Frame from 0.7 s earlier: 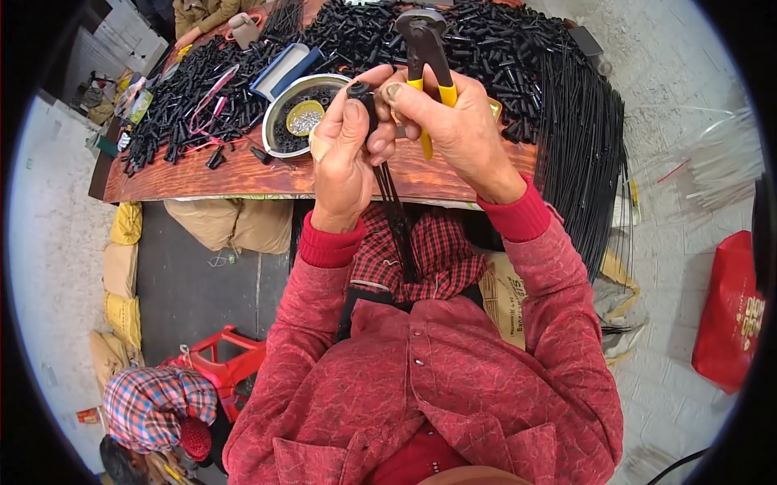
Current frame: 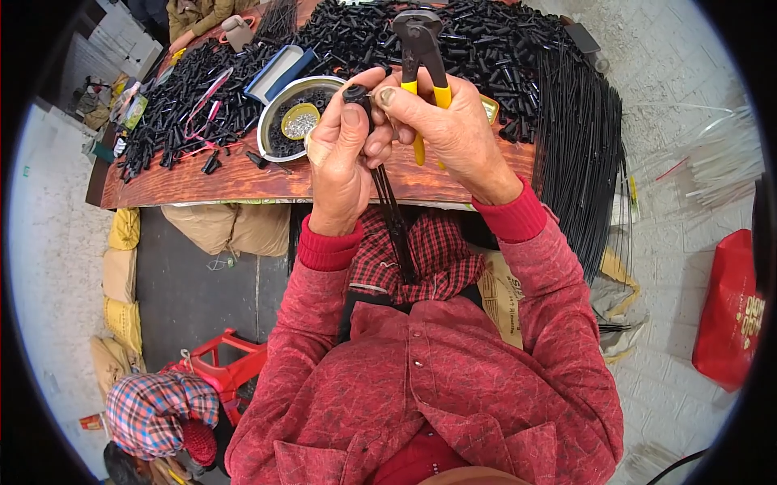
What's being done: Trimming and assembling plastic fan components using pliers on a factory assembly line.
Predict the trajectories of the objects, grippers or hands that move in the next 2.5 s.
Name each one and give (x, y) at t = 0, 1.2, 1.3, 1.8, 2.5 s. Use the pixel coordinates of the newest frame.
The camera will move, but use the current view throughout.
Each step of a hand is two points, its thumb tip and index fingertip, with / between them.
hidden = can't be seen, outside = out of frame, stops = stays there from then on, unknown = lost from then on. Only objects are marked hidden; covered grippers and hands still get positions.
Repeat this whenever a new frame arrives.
yellow-handled end-cutting pliers: (422, 63) (407, 56) (410, 55) (380, 119) (379, 164)
left hand: (349, 103)/(372, 74) (359, 115)/(366, 76) (361, 116)/(368, 76) (351, 115)/(371, 85) (377, 118)/(385, 86)
right hand: (385, 93)/(381, 98) (376, 102)/(372, 102) (377, 102)/(372, 105) (405, 119)/(400, 104) (416, 129)/(403, 114)

